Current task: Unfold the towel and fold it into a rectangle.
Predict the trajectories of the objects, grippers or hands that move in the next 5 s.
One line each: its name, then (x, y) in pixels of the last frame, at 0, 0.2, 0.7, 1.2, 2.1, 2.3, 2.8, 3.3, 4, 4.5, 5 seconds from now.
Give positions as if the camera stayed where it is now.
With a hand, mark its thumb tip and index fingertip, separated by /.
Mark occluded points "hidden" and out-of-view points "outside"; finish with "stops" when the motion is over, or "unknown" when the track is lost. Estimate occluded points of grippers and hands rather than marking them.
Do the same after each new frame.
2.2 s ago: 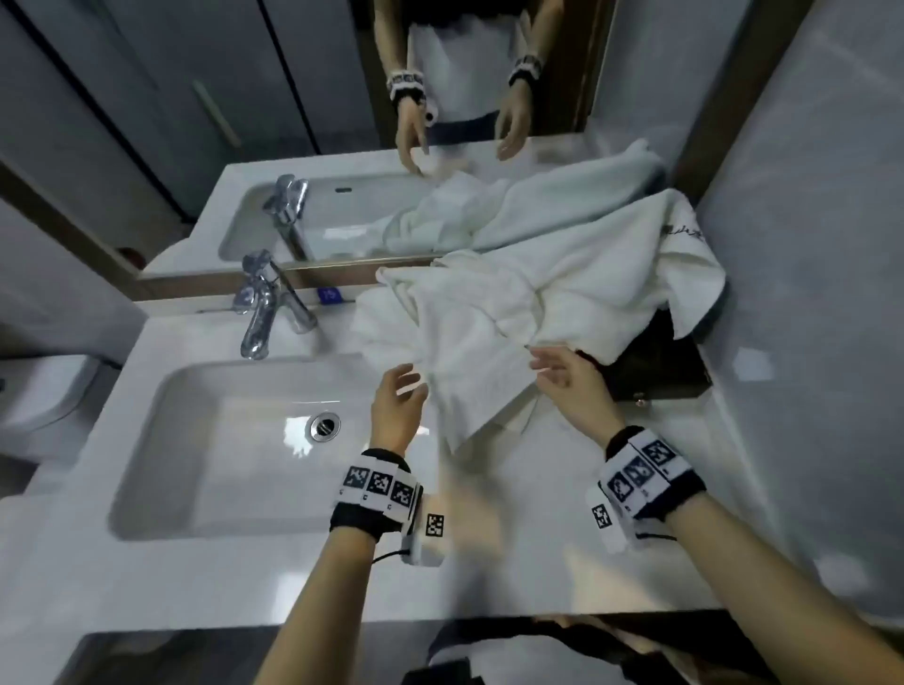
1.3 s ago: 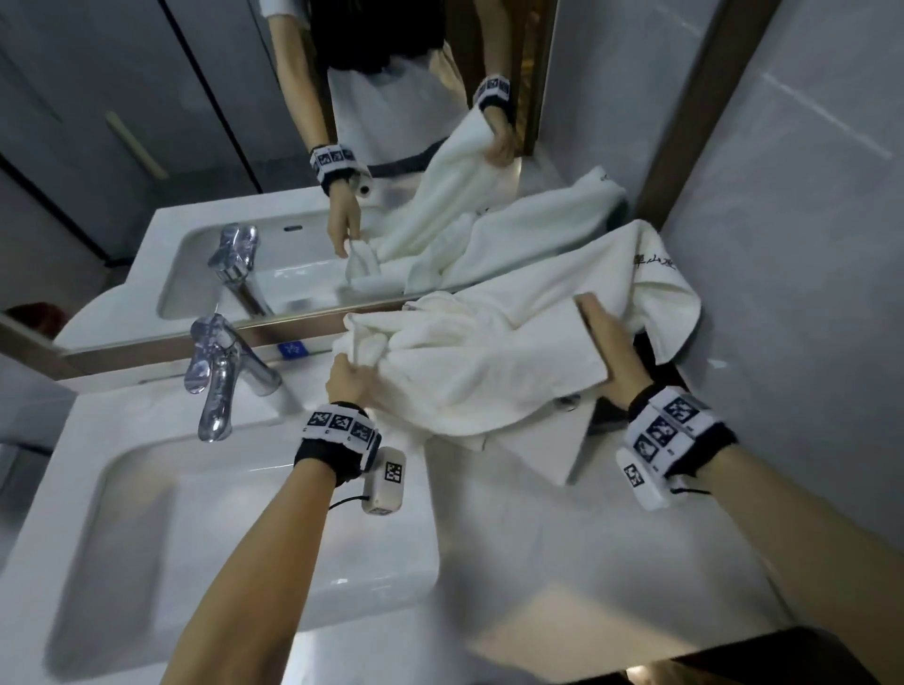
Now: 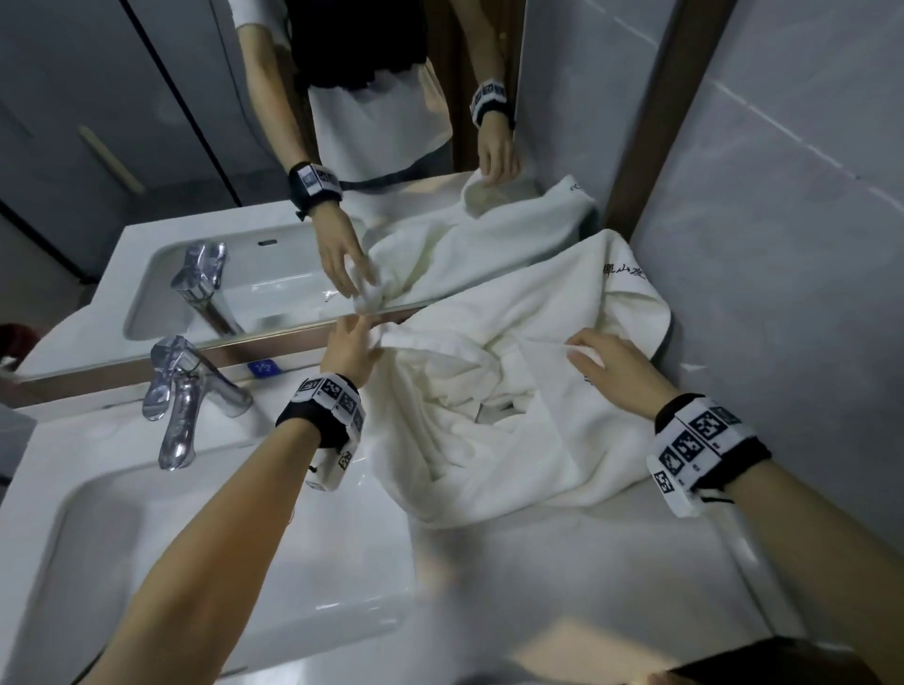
white hand towel with red logo: (494, 431) (491, 433) (477, 458) (465, 473) (455, 409) (491, 405) (504, 450) (504, 454) (494, 452) (548, 403) (582, 443)
left hand: (380, 349)/(375, 318) (378, 341)/(379, 332) (437, 367)/(446, 351) (408, 390)/(420, 383) (347, 279)/(388, 263) (309, 264)/(351, 260) (358, 367)/(371, 358) (378, 394)/(369, 410) (367, 382)/(369, 375) (359, 337)/(362, 328) (333, 417)/(349, 395)
right hand: (569, 353)/(566, 355) (558, 380)/(569, 378) (484, 399)/(483, 401) (446, 394)/(430, 382) (496, 394)/(510, 390) (575, 360)/(581, 374) (601, 398)/(620, 405) (606, 394)/(610, 390) (622, 402)/(613, 405) (769, 279)/(762, 290) (803, 280)/(827, 251)

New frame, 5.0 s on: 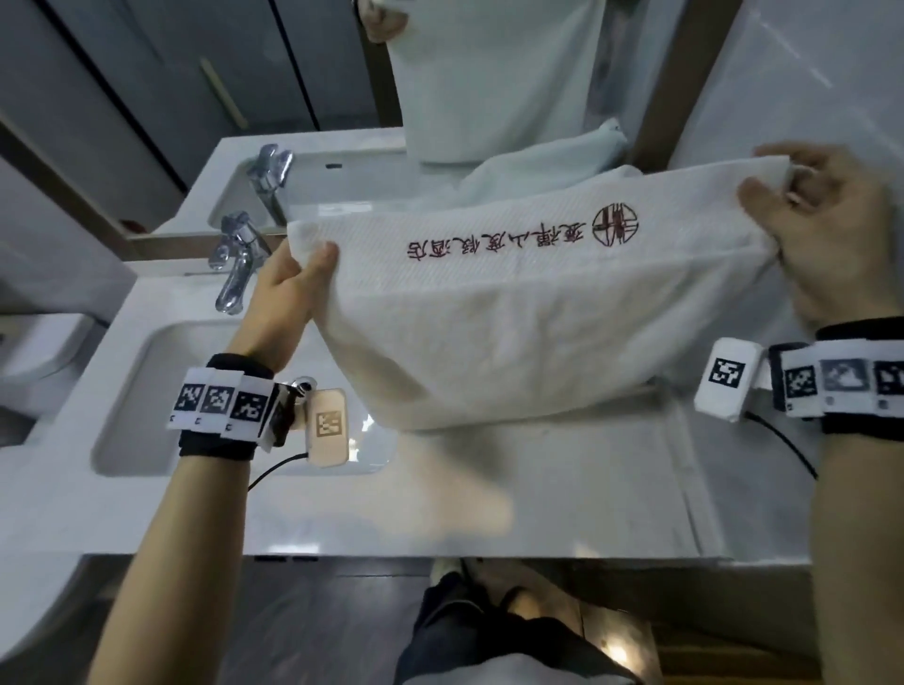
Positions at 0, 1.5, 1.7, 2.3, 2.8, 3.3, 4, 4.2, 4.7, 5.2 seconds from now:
white hand towel with red logo: (523, 304) (504, 390) (503, 389) (503, 340) (506, 349) (507, 361) (509, 371) (513, 392) (506, 404) (505, 429)
left hand: (328, 244)/(346, 236) (386, 331)/(389, 325) (398, 329)/(394, 341) (372, 278)/(377, 272) (386, 290)/(382, 285) (396, 350)/(394, 362) (376, 368)/(373, 381) (381, 394)/(372, 397) (378, 448)/(362, 451) (332, 510)/(373, 483)
right hand: (740, 176)/(763, 146) (617, 312)/(630, 298) (603, 305)/(609, 306) (649, 265)/(653, 259) (624, 263)/(628, 270) (615, 343)/(618, 351) (642, 387)/(641, 390) (639, 406)/(640, 428) (643, 486)/(650, 487) (671, 567)/(638, 524)

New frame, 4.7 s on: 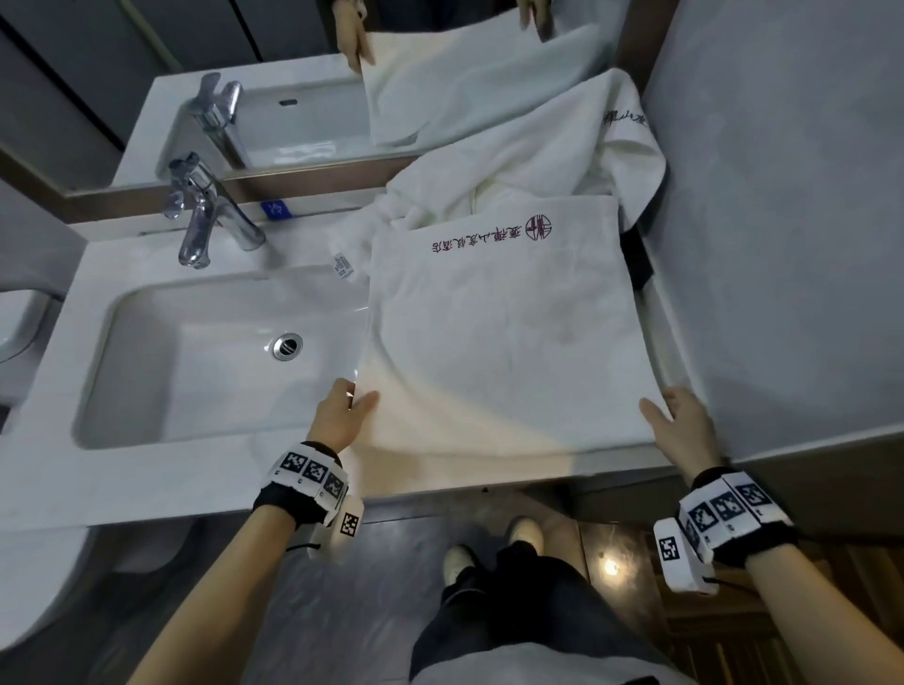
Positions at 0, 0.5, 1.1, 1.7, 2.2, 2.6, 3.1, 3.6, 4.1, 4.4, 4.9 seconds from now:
white hand towel with red logo: (501, 335) (503, 359) (497, 379) (491, 379) (488, 372) (494, 373) (515, 275) (510, 376) (510, 362) stops
left hand: (375, 392)/(358, 397) (336, 456)/(374, 425) (333, 357)/(337, 371) (350, 361)/(342, 373) (359, 321)/(357, 335) (372, 327)/(366, 323) (340, 311)/(339, 289) (352, 398)/(358, 379) (381, 384)/(373, 364) (444, 344)/(443, 304) (495, 372)/(476, 325)
right hand: (641, 400)/(648, 401) (672, 472)/(639, 436) (665, 340)/(658, 348) (612, 313)/(617, 315) (613, 311)/(628, 315) (587, 318)/(608, 316) (696, 278)/(692, 264) (667, 400)/(653, 396) (630, 369)/(657, 350) (560, 347)/(569, 315) (541, 368)/(552, 328)

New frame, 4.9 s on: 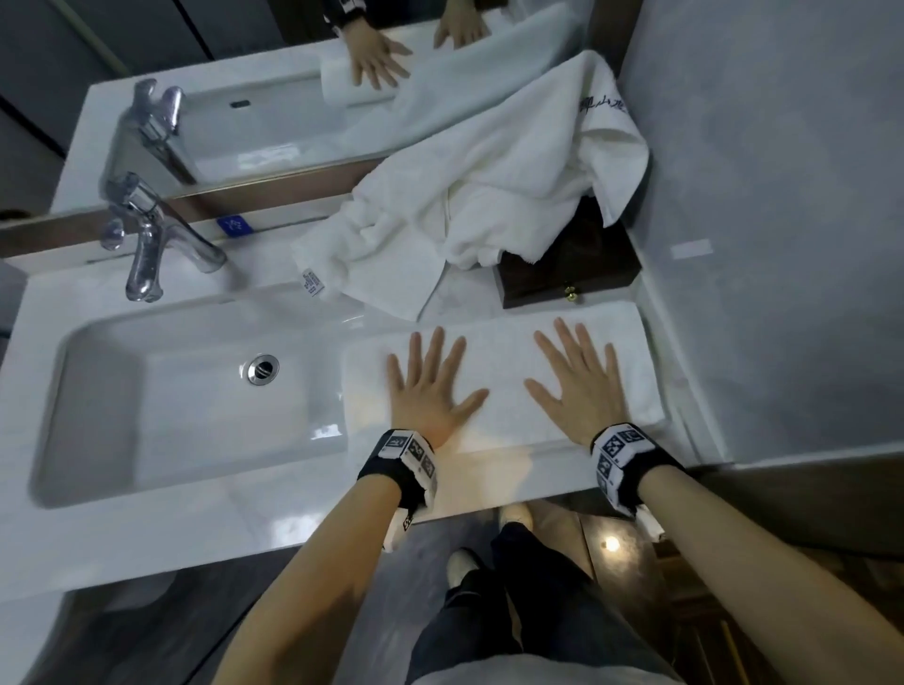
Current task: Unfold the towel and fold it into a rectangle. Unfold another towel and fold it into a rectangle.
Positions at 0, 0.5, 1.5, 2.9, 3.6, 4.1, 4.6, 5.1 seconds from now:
white hand towel with red logo: (501, 384) (501, 382) (497, 361) (436, 388) (577, 383) (584, 348) (592, 364) (592, 364)
white hand towel with dark lettering: (480, 181) (480, 181) (480, 181) (480, 181) (480, 181) (480, 181) (486, 179) (504, 160)
left hand: (484, 388)/(461, 338) (471, 411)/(438, 342) (506, 394)/(478, 319) (424, 383)/(405, 339) (575, 381)/(546, 334) (580, 349)/(551, 307) (500, 230)/(481, 177) (470, 157)/(466, 145)
right hand: (532, 380)/(541, 335) (610, 387)/(654, 347) (522, 338)/(518, 280) (450, 377)/(456, 327) (609, 369)/(622, 328) (625, 341)/(621, 294) (605, 194)/(648, 147) (647, 126)/(639, 131)

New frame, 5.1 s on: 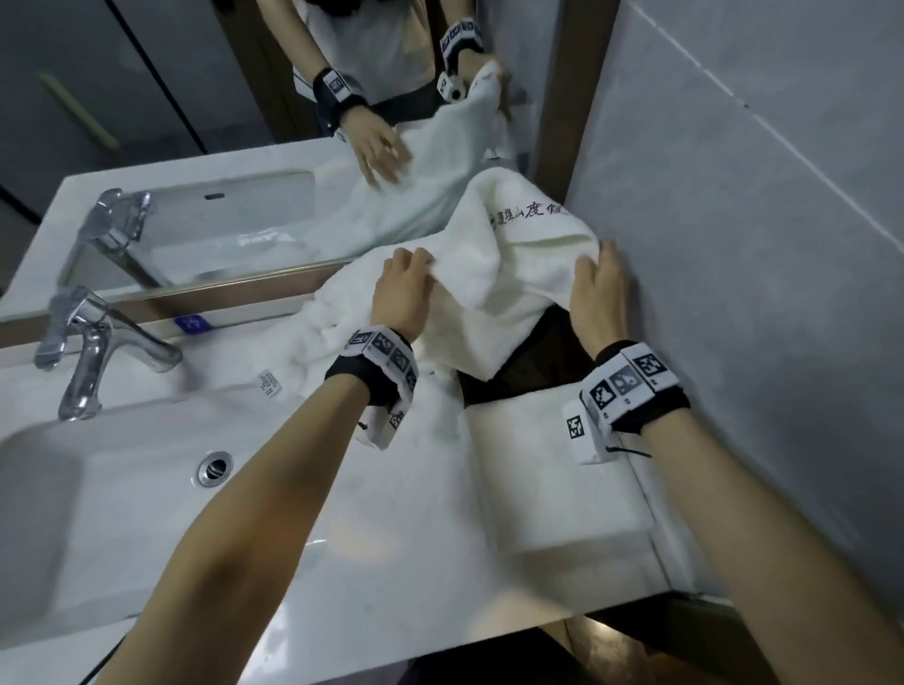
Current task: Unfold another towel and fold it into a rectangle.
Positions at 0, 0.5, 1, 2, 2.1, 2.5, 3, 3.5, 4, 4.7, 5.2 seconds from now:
white hand towel with dark lettering: (459, 275) (421, 328) (369, 410) (461, 388) (448, 391) (435, 407) (445, 412) (441, 442) (455, 414) (385, 426) (344, 336)
left hand: (425, 275)/(422, 262) (284, 321)/(295, 338) (341, 339)/(356, 359) (298, 360)/(311, 372) (326, 351)/(330, 357) (384, 394)/(380, 339) (459, 463)/(461, 448) (535, 383)/(522, 377) (503, 221)/(494, 239) (340, 300)/(310, 303) (288, 212)/(248, 210)
right hand: (589, 259)/(583, 260) (512, 230)/(527, 255) (355, 455)/(376, 405) (565, 269)/(581, 257) (530, 303)/(545, 287) (498, 349)/(519, 334) (561, 368)/(547, 350) (567, 355)/(591, 349) (472, 319)/(488, 275) (402, 388)/(413, 417) (374, 396)/(367, 376)

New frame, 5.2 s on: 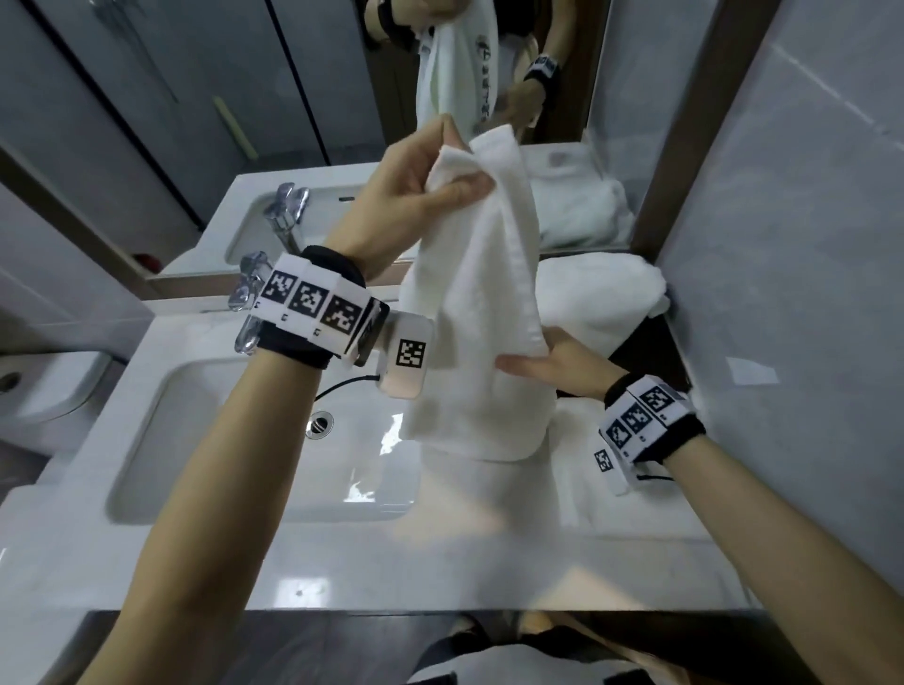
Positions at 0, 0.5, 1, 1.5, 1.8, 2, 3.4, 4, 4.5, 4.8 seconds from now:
white hand towel with dark lettering: (480, 304) (497, 297) (507, 395) (506, 423) (504, 420) (499, 420) (522, 412) (509, 418) (499, 422) (489, 387)
left hand: (487, 188)/(464, 183) (363, 168)/(352, 188) (396, 320)/(385, 330) (389, 395)/(378, 381) (383, 403)/(369, 389) (378, 400)/(370, 392) (515, 375)/(510, 372) (400, 399)/(370, 395) (373, 432)/(364, 448) (339, 346)/(339, 356)
right hand: (495, 359)/(491, 342) (626, 283)/(663, 315) (613, 356)/(623, 354) (613, 391)/(610, 389) (617, 381)/(609, 391) (613, 371)/(607, 382) (606, 344)/(610, 355) (602, 388)/(597, 388) (614, 401)/(609, 409) (634, 323)/(635, 315)

